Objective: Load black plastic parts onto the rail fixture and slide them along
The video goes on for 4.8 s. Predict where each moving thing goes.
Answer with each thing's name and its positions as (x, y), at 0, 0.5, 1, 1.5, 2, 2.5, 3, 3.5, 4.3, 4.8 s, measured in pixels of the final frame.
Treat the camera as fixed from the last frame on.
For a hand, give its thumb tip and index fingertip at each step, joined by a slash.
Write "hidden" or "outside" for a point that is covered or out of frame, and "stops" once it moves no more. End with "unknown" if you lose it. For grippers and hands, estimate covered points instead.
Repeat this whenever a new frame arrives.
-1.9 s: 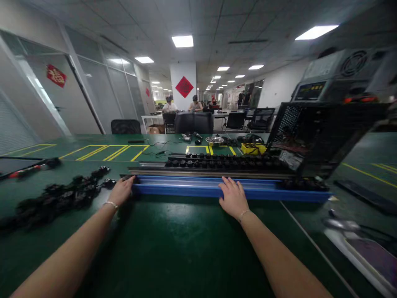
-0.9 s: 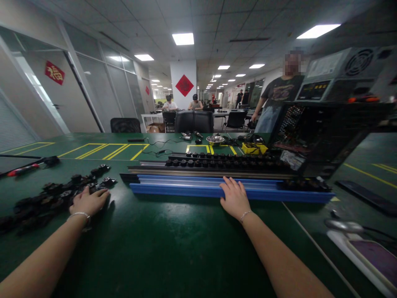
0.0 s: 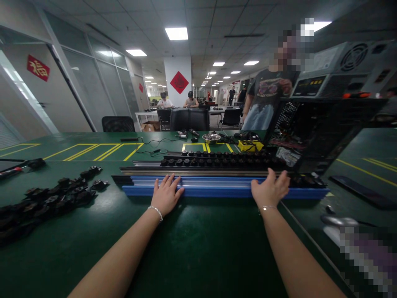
black plastic part: (286, 181) (284, 179) (277, 181) (272, 181) (267, 181) (260, 180) (254, 181) (248, 181) (243, 180) (239, 181)
right hand: (256, 180)/(269, 169) (269, 183)/(284, 175) (270, 183)/(282, 176) (267, 183)/(276, 175) (262, 183)/(269, 177) (256, 182)/(262, 177) (249, 182)/(255, 178) (244, 182)/(250, 177) (239, 182)/(245, 178) (236, 181)/(240, 179)

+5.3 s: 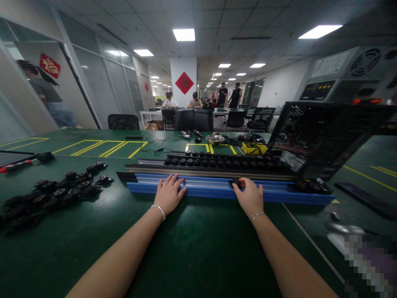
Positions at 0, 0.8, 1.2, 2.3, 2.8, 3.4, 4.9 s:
black plastic part: (237, 183) (228, 183) (224, 183) (212, 182) (205, 181) (204, 181) (188, 179)
right hand: (236, 184)/(238, 182) (230, 187)/(230, 181) (227, 188)/(227, 181) (217, 196)/(216, 181) (215, 201)/(209, 185) (222, 197)/(217, 183) (222, 197)/(217, 184)

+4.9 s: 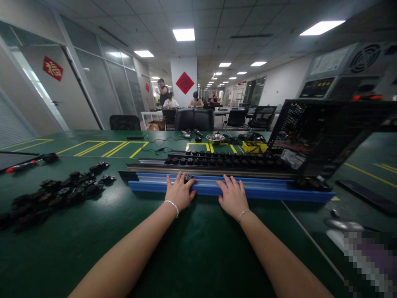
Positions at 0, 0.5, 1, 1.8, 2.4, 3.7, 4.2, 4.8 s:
black plastic part: (188, 178) (180, 177) (174, 177) (165, 177) (156, 177) (139, 175) (126, 178) (110, 181)
left hand: (195, 191)/(194, 180) (188, 190)/(187, 179) (185, 188)/(181, 179) (176, 186)/(173, 178) (167, 185)/(165, 178) (148, 180)/(148, 177) unknown

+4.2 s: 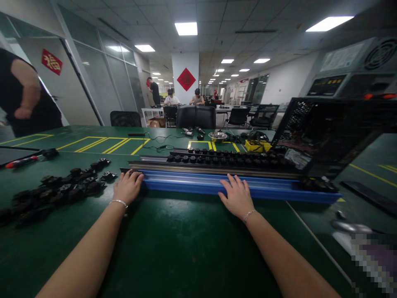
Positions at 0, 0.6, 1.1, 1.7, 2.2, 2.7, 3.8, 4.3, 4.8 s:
black plastic part: (128, 175) (112, 178) (109, 181) (105, 186) stops
black plastic part: (311, 183) (311, 183) (311, 183) (304, 182) (296, 184) (287, 183) (275, 182) (268, 181) (263, 180)

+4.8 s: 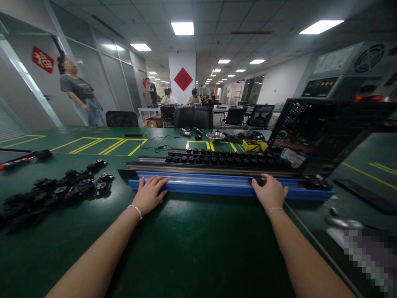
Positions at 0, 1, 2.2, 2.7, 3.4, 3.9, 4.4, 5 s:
black plastic part: (261, 180) (253, 180) (239, 180) (234, 180) (227, 180) (220, 179) (217, 179) (213, 179)
right hand: (254, 180)/(260, 177) (248, 180)/(253, 179) (242, 183)/(243, 180) (238, 185)/(237, 180) (233, 188)/(230, 179) (228, 190)/(224, 179) (226, 191)/(222, 180) (222, 195)/(216, 182)

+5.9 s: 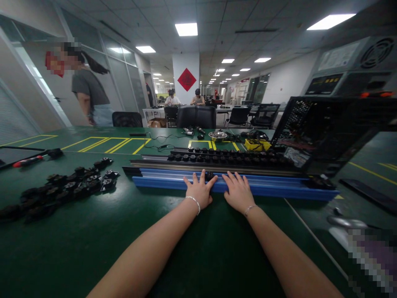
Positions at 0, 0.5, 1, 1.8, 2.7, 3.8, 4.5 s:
black plastic part: (210, 176) (207, 176) (201, 176) (188, 175) (176, 174) (159, 172) (150, 172)
left hand: (211, 198)/(217, 176) (210, 194)/(214, 177) (204, 192)/(207, 176) (193, 190)/(194, 175) (181, 188)/(182, 174) (165, 184)/(164, 173) (158, 182)/(158, 173)
right hand: (228, 191)/(223, 176) (225, 191)/(222, 177) (222, 190)/(222, 180) (223, 188)/(224, 184) stops

